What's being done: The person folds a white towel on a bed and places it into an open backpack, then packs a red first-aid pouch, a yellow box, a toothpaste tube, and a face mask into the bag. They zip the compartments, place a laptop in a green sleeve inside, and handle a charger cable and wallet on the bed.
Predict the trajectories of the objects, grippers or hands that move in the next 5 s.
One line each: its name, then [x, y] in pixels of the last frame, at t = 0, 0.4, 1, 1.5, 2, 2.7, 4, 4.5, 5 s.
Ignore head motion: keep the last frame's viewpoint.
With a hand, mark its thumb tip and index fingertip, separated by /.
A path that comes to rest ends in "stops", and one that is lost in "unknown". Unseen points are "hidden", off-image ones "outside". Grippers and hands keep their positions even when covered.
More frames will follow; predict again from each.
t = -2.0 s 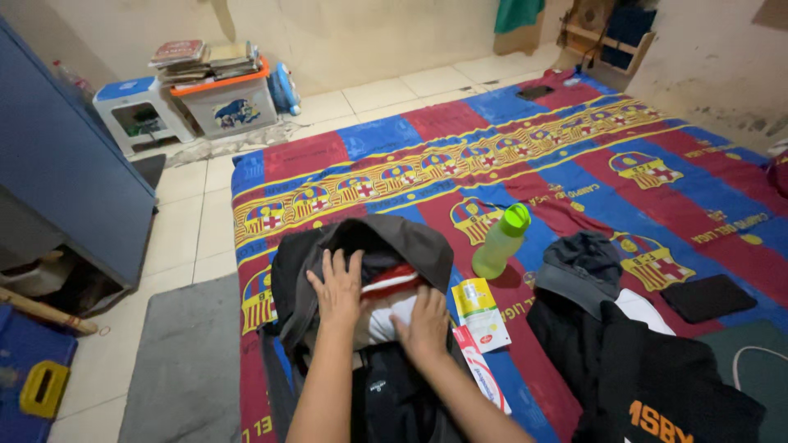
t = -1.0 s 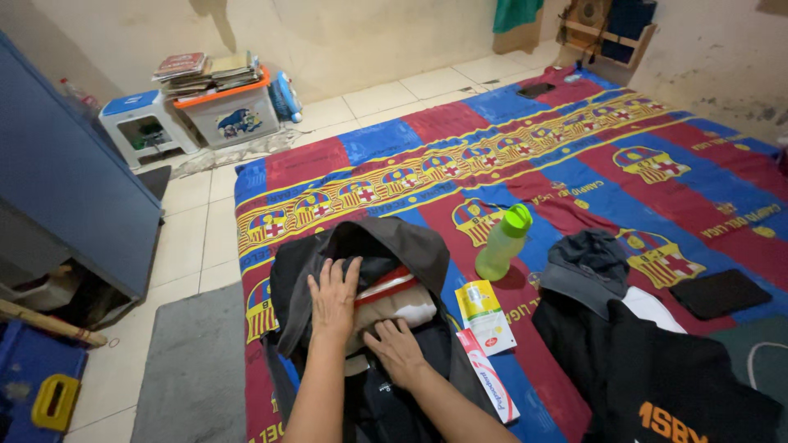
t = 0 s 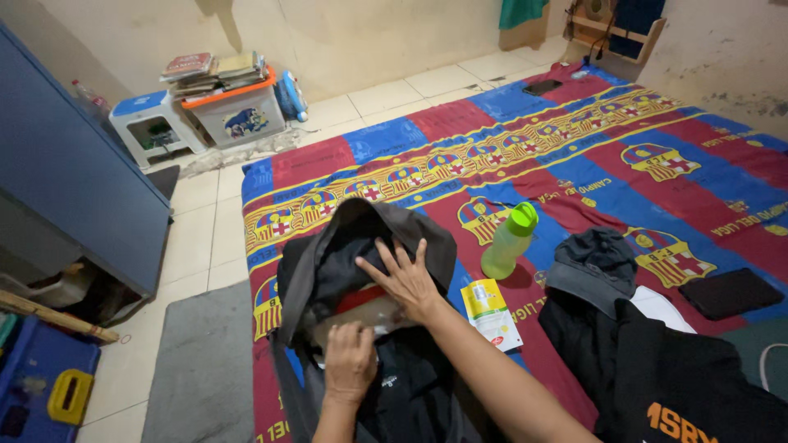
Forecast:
black and grey backpack: [366, 320] [370, 326] [378, 331] [378, 331] [378, 331] [395, 276] [375, 246] [376, 264] [387, 272]
folded white towel: [357, 321] [367, 327] [368, 318] [395, 336] [378, 329] stops
left hand: [370, 341]/[369, 327] [356, 371]/[306, 354] [358, 352]/[318, 325] [396, 346]/[370, 307] [495, 361]/[470, 317] [329, 292]/[325, 299] [432, 327]/[439, 320] [317, 309]/[261, 293] [330, 319]/[324, 315]
right hand: [399, 309]/[360, 259] [375, 317]/[341, 284] [381, 281]/[350, 257] [406, 308]/[381, 272] [493, 359]/[508, 326] [485, 230]/[476, 219] [462, 261]/[457, 225] [458, 277]/[477, 263] [465, 255]/[475, 253]

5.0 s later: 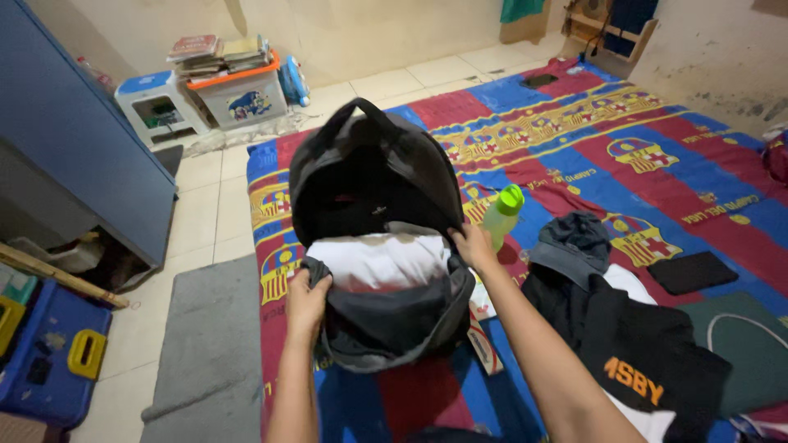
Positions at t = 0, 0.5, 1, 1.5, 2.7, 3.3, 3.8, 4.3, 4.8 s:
folded white towel: [379, 261] [375, 260] [359, 264] [374, 268] [376, 271] [358, 278] [372, 274] stops
left hand: [328, 276]/[322, 273] [317, 267]/[317, 262] [295, 277]/[250, 247] [348, 297]/[351, 252] [380, 291]/[357, 237] [425, 277]/[406, 246] [552, 328]/[551, 305] [545, 349]/[529, 321] [489, 323]/[484, 301]
right hand: [450, 227]/[459, 225] [342, 282]/[324, 241] [379, 292]/[369, 247] [415, 307]/[390, 249] [404, 287]/[393, 250] [431, 272]/[433, 260] [579, 314]/[583, 309] [580, 336]/[584, 330] [483, 306]/[489, 310]

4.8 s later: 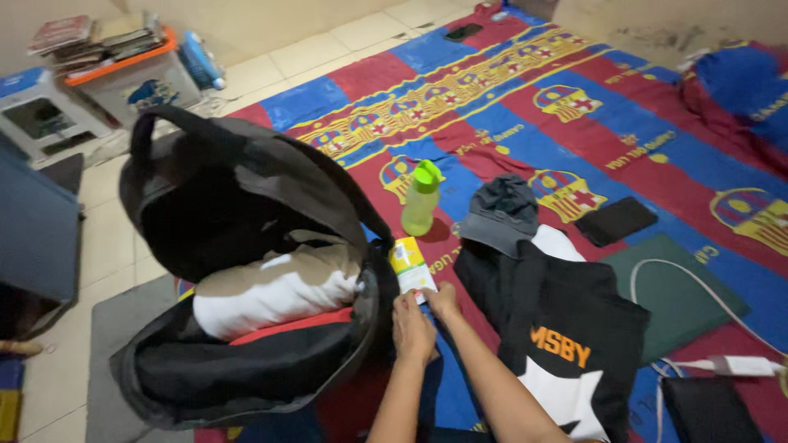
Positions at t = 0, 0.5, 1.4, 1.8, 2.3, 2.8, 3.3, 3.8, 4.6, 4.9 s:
black and grey backpack: [259, 271] [259, 271] [259, 271] [252, 266] [239, 267] [240, 265] [263, 252] [256, 261] [248, 262] [262, 254]
yellow and white pouch: [411, 268] [432, 248] [350, 323] [351, 320] [333, 271] [294, 306] [287, 367] [371, 320] outside outside
left hand: [421, 313]/[413, 290] [439, 299]/[410, 261] [339, 419]/[303, 312] [243, 266]/[251, 263] [196, 282]/[160, 287] [243, 308]/[192, 289] [299, 305]/[287, 302] [315, 295]/[286, 296] [287, 300]/[264, 297] [299, 296]/[293, 296]
right hand: [423, 289]/[430, 291] [452, 257]/[456, 254] [359, 289]/[360, 270] [371, 281]/[366, 248] [351, 232]/[354, 211] [335, 255]/[334, 237] [312, 296]/[309, 282] [397, 252]/[399, 249] [298, 297]/[293, 269] [290, 299]/[279, 267]

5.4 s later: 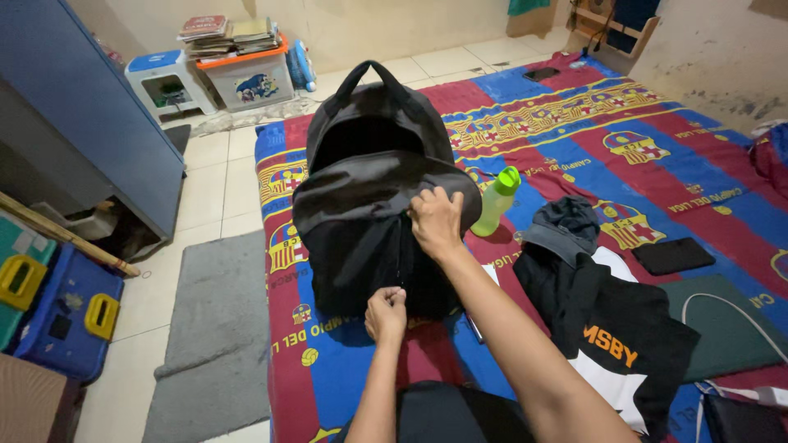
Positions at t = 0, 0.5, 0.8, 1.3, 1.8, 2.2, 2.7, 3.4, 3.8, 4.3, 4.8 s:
black and grey backpack: [382, 203] [380, 198] [376, 198] [374, 196] [379, 186] [382, 186] [369, 193] [376, 191] [376, 191] [376, 191] [374, 201]
yellow and white pouch: [490, 273] [490, 273] [490, 273] [490, 273] [490, 273] [490, 273] [490, 273] [489, 279] [487, 280] [520, 258] [441, 281]
left hand: [401, 290]/[396, 289] [404, 316]/[398, 316] [389, 277]/[368, 268] [359, 285]/[361, 281] [363, 282]/[359, 281] [371, 293]/[362, 298] [375, 280]/[359, 271] [450, 286]/[450, 268] [468, 292]/[470, 270] [484, 284]/[470, 271] [395, 286]/[379, 277]
right hand: [408, 213]/[413, 210] [408, 213]/[411, 209] [401, 223]/[407, 215] [406, 277]/[396, 261] [386, 284]/[376, 275] [381, 295]/[370, 279] [393, 308]/[382, 288] [475, 292]/[494, 282] [473, 301]/[499, 295] [502, 270]/[508, 257] [439, 268]/[437, 261]

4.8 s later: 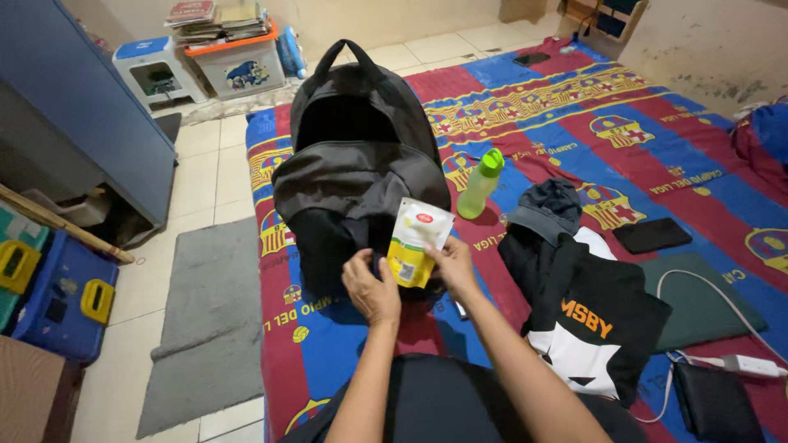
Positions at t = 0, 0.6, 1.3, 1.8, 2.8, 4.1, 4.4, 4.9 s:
yellow and white pouch: [417, 242] [380, 255] hidden hidden hidden hidden hidden hidden
red and white toothpaste box: [461, 306] [461, 306] [461, 306] [461, 306] [452, 279] [402, 244] [390, 255] [376, 256]
left hand: [383, 261]/[367, 251] [359, 249]/[347, 237] [368, 230]/[361, 236] [359, 232]/[353, 236] [436, 275]/[434, 265] [376, 269]/[358, 258] [368, 261]/[363, 259] [363, 250]/[357, 249]
right hand: [426, 246]/[424, 240] [388, 264]/[387, 260] [361, 261]/[361, 256] [365, 255]/[363, 261] [450, 299]/[464, 280] [398, 251]/[406, 227] [383, 269]/[396, 241] [375, 274]/[387, 249]

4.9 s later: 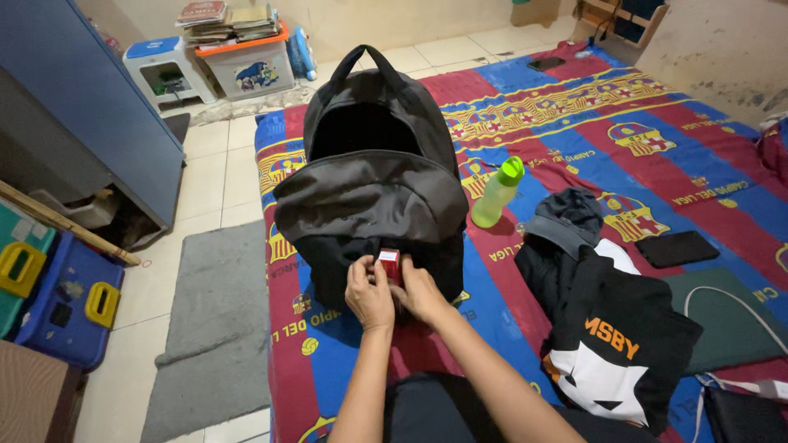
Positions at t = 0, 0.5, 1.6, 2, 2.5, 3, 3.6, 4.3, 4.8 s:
red and white toothpaste box: [390, 266] hidden [396, 285] hidden hidden hidden hidden hidden hidden
folded white towel: hidden hidden hidden hidden hidden hidden [403, 212] [382, 221] [380, 226]
left hand: [378, 260]/[372, 258] [384, 256]/[380, 254] [394, 309]/[383, 303] [394, 312]/[389, 287] [404, 288]/[391, 281] [392, 239]/[371, 231] [365, 218]/[342, 215] [384, 232]/[370, 201] [398, 254]/[389, 251]
right hand: [389, 284]/[401, 257] [390, 280]/[387, 266] [404, 314]/[407, 309] [409, 318]/[406, 314] [408, 281]/[405, 272] [405, 232]/[412, 218] [435, 261]/[421, 250] [397, 308]/[380, 278] [400, 273]/[400, 261]

